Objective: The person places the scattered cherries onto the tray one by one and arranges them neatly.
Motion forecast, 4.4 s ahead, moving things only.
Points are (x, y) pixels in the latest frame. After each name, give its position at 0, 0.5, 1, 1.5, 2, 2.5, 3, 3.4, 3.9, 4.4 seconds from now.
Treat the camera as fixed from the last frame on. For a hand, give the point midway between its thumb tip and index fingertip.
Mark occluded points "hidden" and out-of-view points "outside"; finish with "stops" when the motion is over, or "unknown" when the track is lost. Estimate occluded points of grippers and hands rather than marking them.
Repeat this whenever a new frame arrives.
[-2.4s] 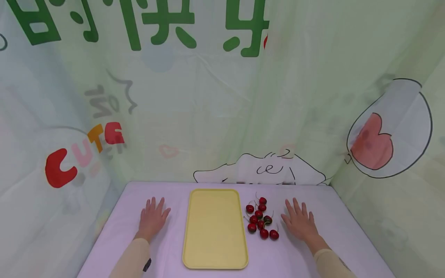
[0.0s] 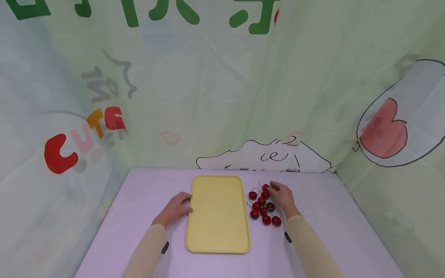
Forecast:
red cherry: (266, 188) (265, 187) (265, 187) (265, 182) (247, 176) (227, 180) (211, 183) (206, 185) stops
right hand: (280, 185) (277, 184) (276, 184) (276, 179) (258, 173) (238, 176) (222, 180) (216, 183) stops

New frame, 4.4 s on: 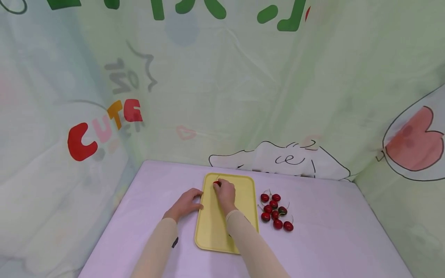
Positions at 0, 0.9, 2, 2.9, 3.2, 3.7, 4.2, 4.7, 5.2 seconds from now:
red cherry: (276, 198) (276, 198) (276, 198) (276, 198) (276, 198) (276, 197) (275, 196) (269, 187) (256, 183)
right hand: (226, 183) (237, 177) (278, 182) (291, 192) (290, 194) (287, 194) (288, 193) (281, 185) (268, 181)

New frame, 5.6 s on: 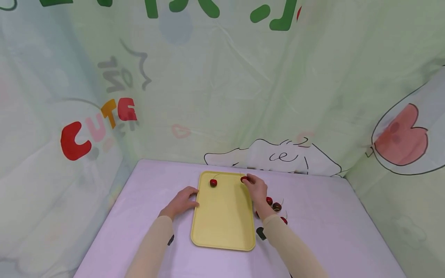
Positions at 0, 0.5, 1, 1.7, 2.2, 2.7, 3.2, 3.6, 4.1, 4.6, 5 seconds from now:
red cherry: (244, 179) (235, 181) (230, 184) (227, 182) stops
right hand: (255, 177) (245, 178) (240, 181) (237, 180) (240, 179) (252, 182) (271, 191) (289, 201) (300, 217) (294, 214) (292, 215)

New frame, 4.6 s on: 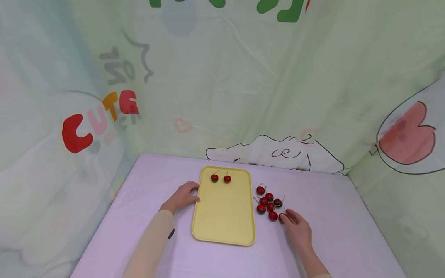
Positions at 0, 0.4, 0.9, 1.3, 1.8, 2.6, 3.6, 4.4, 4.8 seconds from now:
red cherry: (282, 218) (282, 217) (282, 216) (286, 207) (272, 186) (243, 177) stops
right hand: (295, 211) (294, 212) (294, 212) (296, 203) (283, 182) (252, 174) stops

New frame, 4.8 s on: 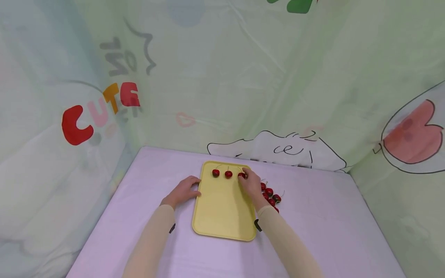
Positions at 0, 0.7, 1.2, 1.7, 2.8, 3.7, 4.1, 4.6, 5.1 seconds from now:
red cherry: (277, 210) (277, 210) (277, 210) (277, 210) (274, 207) (240, 186) (223, 182) (216, 186) (213, 185)
right hand: (252, 172) (272, 176) (292, 194) (290, 209) (284, 206) (250, 185) (233, 181) (225, 184) (222, 183)

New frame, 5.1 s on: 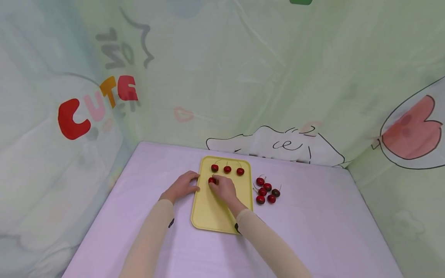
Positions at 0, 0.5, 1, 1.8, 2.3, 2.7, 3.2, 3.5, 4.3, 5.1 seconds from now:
dark red cherry: (276, 193) (276, 193) (276, 193) (276, 193) (276, 193) (276, 193) (276, 192) (275, 192) (272, 183) (244, 179)
right hand: (221, 179) (221, 179) (233, 177) (265, 181) (292, 187) (293, 192) (289, 190) (288, 189) (284, 180) (255, 176)

